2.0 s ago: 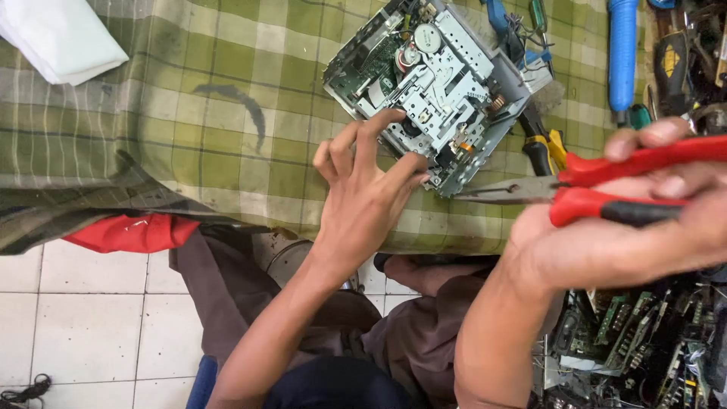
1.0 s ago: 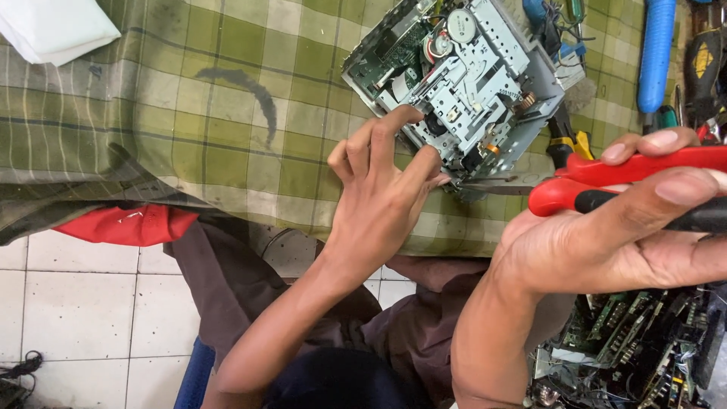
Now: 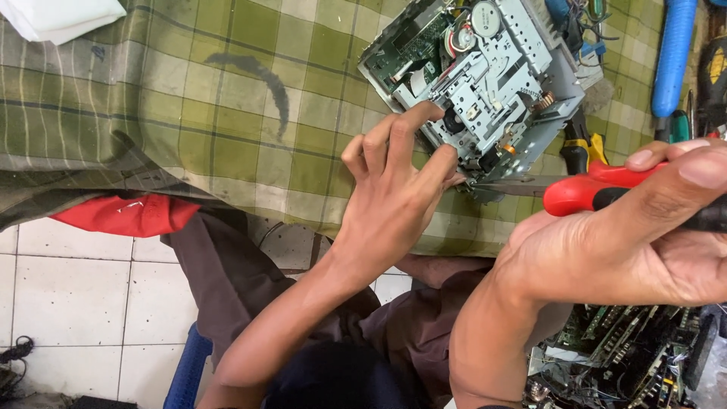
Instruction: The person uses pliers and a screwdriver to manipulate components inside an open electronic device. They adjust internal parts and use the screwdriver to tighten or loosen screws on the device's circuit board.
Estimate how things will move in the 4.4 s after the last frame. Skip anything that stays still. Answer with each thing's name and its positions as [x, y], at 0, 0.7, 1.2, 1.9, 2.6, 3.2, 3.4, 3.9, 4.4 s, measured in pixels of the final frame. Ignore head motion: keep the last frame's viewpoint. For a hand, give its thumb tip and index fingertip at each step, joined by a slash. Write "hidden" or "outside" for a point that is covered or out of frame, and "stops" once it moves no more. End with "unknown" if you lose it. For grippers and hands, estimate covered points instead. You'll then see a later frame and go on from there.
red-handled needle-nose pliers: [588, 187] [584, 189] [585, 191] [606, 211] [574, 264] [676, 154] [639, 133] stops
left hand: [457, 169]/[438, 174] [451, 166]/[433, 175] [450, 166]/[435, 175] [453, 176]/[447, 188] [460, 180]/[460, 193] [481, 184]/[474, 195] [481, 181]/[474, 183] [503, 189]/[487, 184] [483, 178]/[491, 184]
right hand: [716, 162]/[694, 192] [679, 125]/[696, 153] [653, 162]/[663, 202] [696, 224]/[703, 233] [633, 293]/outside [669, 153]/[708, 135] [641, 140]/[715, 109] [709, 184]/[724, 177] [703, 108]/[692, 99]

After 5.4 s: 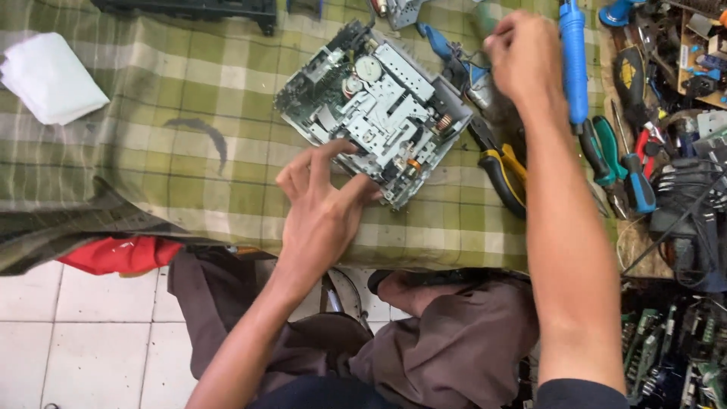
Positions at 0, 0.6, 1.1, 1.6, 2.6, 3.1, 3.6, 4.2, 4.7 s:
thin green-handled screwdriver: [487, 25] [477, 161] [458, 168] [455, 178] [411, 188] [415, 186] [418, 181] [402, 181] [463, 176]
left hand: [377, 189]/[368, 192] [355, 182]/[354, 193] [357, 183]/[352, 194] [354, 183]/[352, 191] [322, 198]/[345, 191] [320, 204]/[345, 193] [324, 199]/[345, 190] [322, 195]/[344, 191] [336, 188]/[349, 192]
right hand: [492, 43]/[492, 36] [437, 147]/[476, 117] [421, 153]/[448, 129] [421, 156]/[443, 132] [447, 163]/[446, 186] [459, 159]/[464, 186] [458, 142]/[456, 160] [425, 141]/[431, 161] [452, 154]/[448, 156]

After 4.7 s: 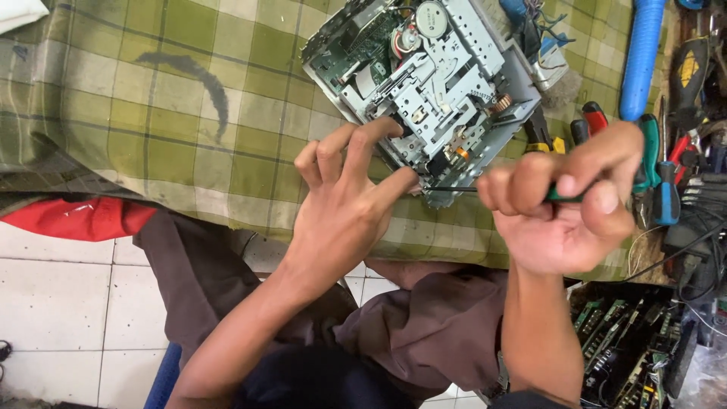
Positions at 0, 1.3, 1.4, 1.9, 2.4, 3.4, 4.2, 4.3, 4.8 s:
thin green-handled screwdriver: [545, 194] [589, 67] stops
blue and black screwdriver: [666, 175] [666, 175] [666, 175] [683, 178] [678, 176] [666, 174] [651, 177] stops
black and yellow screwdriver: [688, 70] [688, 70] [688, 70] [688, 70] [688, 70] [688, 70] [688, 70] [688, 70] [694, 52]
left hand: [373, 181]/[397, 194] [437, 197]/[471, 212] [438, 194]/[466, 212] [432, 198]/[459, 204] [426, 200]/[465, 216] [423, 198]/[457, 211] [419, 197]/[461, 211] [423, 197]/[461, 214] [425, 198]/[461, 211]
right hand: [592, 196]/[576, 191] [703, 187]/[721, 175] [692, 187]/[699, 180] [694, 209]/[724, 188] [705, 197]/outside [685, 188]/[699, 181] [680, 204]/[695, 189] [690, 198]/[699, 186] [695, 88]/outside

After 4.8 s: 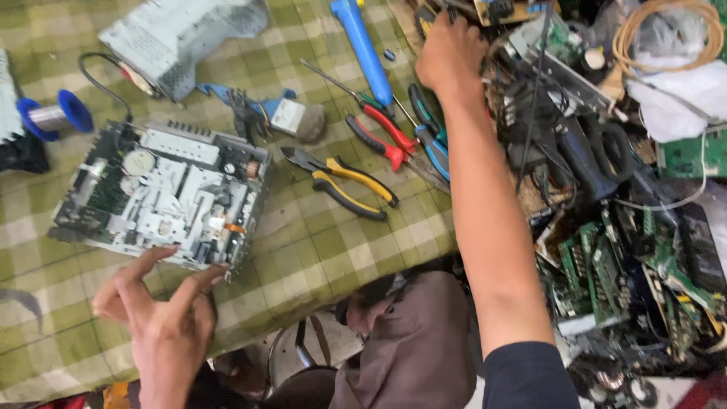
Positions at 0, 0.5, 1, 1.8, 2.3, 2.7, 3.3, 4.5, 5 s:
blue and black screwdriver: [425, 136] [425, 136] hidden hidden hidden hidden [415, 129] [369, 128] [203, 178]
black and yellow screwdriver: [427, 23] [374, 60] [231, 161] [261, 171] [338, 138] [352, 95] [380, 92] stops
left hand: [191, 282]/[220, 277] [190, 282]/[214, 276] [199, 289]/[176, 282] [176, 275]/[155, 275] [177, 274]/[156, 275] [189, 278]/[164, 272] [193, 277]/[168, 271] [185, 284]/[160, 269] [167, 283]/[145, 268]

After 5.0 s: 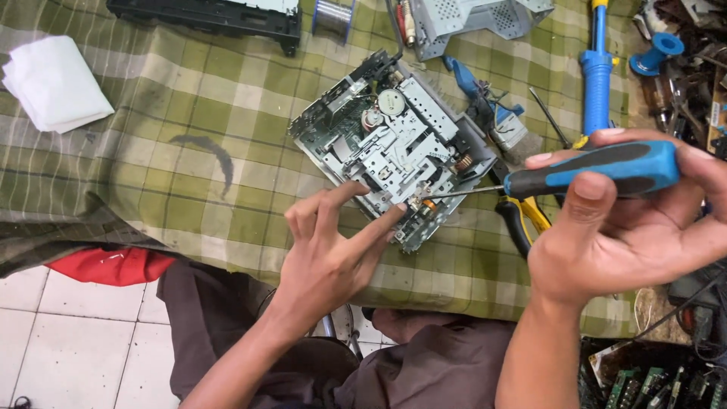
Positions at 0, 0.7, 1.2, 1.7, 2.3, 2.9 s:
blue and black screwdriver: [545, 180] [536, 177] [524, 178] [533, 181] [525, 181] [488, 187]
right hand: [594, 174]/[690, 164] [585, 166]/[615, 158] [577, 172]/[615, 145] [601, 183]/[591, 191] [586, 182]/[590, 156] [536, 207]/[540, 209]

